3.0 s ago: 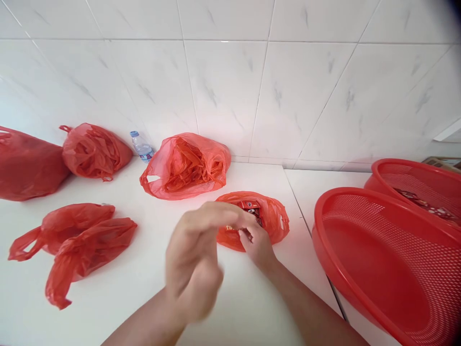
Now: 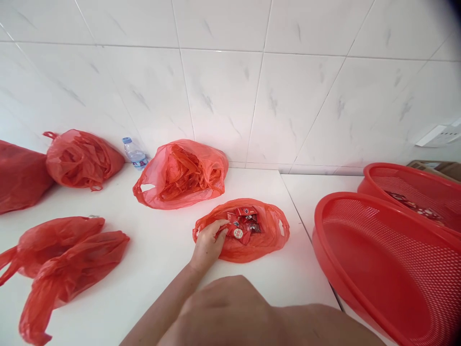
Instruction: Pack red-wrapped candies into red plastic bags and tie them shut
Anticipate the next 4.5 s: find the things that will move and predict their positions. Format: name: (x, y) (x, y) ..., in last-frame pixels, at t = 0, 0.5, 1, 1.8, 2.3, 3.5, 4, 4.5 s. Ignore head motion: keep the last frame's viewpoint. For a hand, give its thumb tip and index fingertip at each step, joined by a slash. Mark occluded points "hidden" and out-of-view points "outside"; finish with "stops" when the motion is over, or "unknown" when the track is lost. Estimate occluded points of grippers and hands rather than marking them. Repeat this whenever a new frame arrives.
red candy packet with round white label: (238, 234) (238, 234) (238, 234) (230, 221) (228, 219) (237, 240) stops
square red candy packet: (247, 211) (247, 211) (247, 211) hidden hidden (241, 212) (242, 208) (231, 220)
left hand: (225, 229)/(229, 223) (224, 229)/(228, 222) (222, 228)/(227, 223) (220, 230)/(227, 230) (219, 228)/(219, 219) (221, 229)/(222, 213) (222, 226)/(223, 217) (228, 227)/(228, 221)

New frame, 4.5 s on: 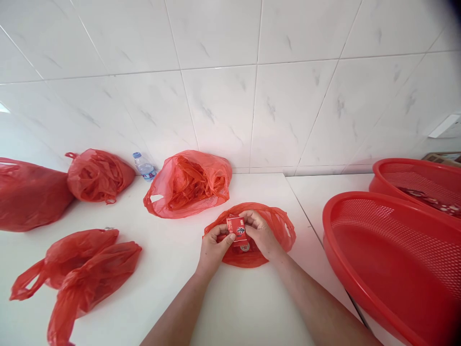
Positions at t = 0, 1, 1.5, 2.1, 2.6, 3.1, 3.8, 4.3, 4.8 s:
small red and gold candy: hidden (218, 233) (221, 229) (226, 231) (229, 229) (220, 231) stops
small dark red candy: hidden hidden (251, 222) (250, 221) (249, 217) (229, 230) stops
small dark red candy: (257, 233) (257, 233) (257, 233) (257, 233) (257, 233) (257, 233) (256, 229) (256, 223) (247, 231)
left hand: (235, 234)/(235, 227) (226, 231)/(222, 224) (223, 233)/(224, 225) (229, 232)/(226, 226) (229, 231)/(223, 222) (227, 229)/(225, 227) stops
right hand: (244, 227)/(241, 221) (255, 218)/(247, 214) (256, 217)/(254, 218) (257, 222)/(251, 212) (256, 221)/(254, 215) (237, 235)/(233, 234) (259, 234)/(257, 234) (258, 226)/(259, 224) (247, 222)/(254, 224)

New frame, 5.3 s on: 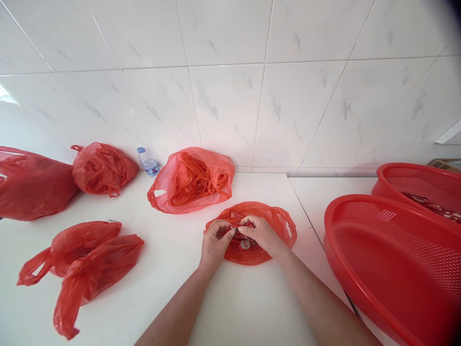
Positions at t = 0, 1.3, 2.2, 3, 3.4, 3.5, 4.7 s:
square red candy packet: (241, 224) (241, 224) (241, 224) (241, 230) (245, 229) (246, 225) (250, 226)
small red and gold candy: hidden (232, 226) (258, 228) hidden hidden hidden hidden
small dark red candy: (232, 229) hidden (251, 217) stops
left hand: (233, 230)/(230, 227) (231, 228)/(229, 225) (233, 239)/(238, 229) (230, 238)/(238, 225) (232, 235)/(237, 227) (233, 236)/(239, 231) (240, 251)/(247, 244)
right hand: (240, 229)/(241, 229) (251, 221)/(250, 219) (266, 227)/(266, 228) (253, 226)/(253, 231) (257, 225)/(260, 230) (259, 223)/(262, 228) (263, 230)/(271, 230)

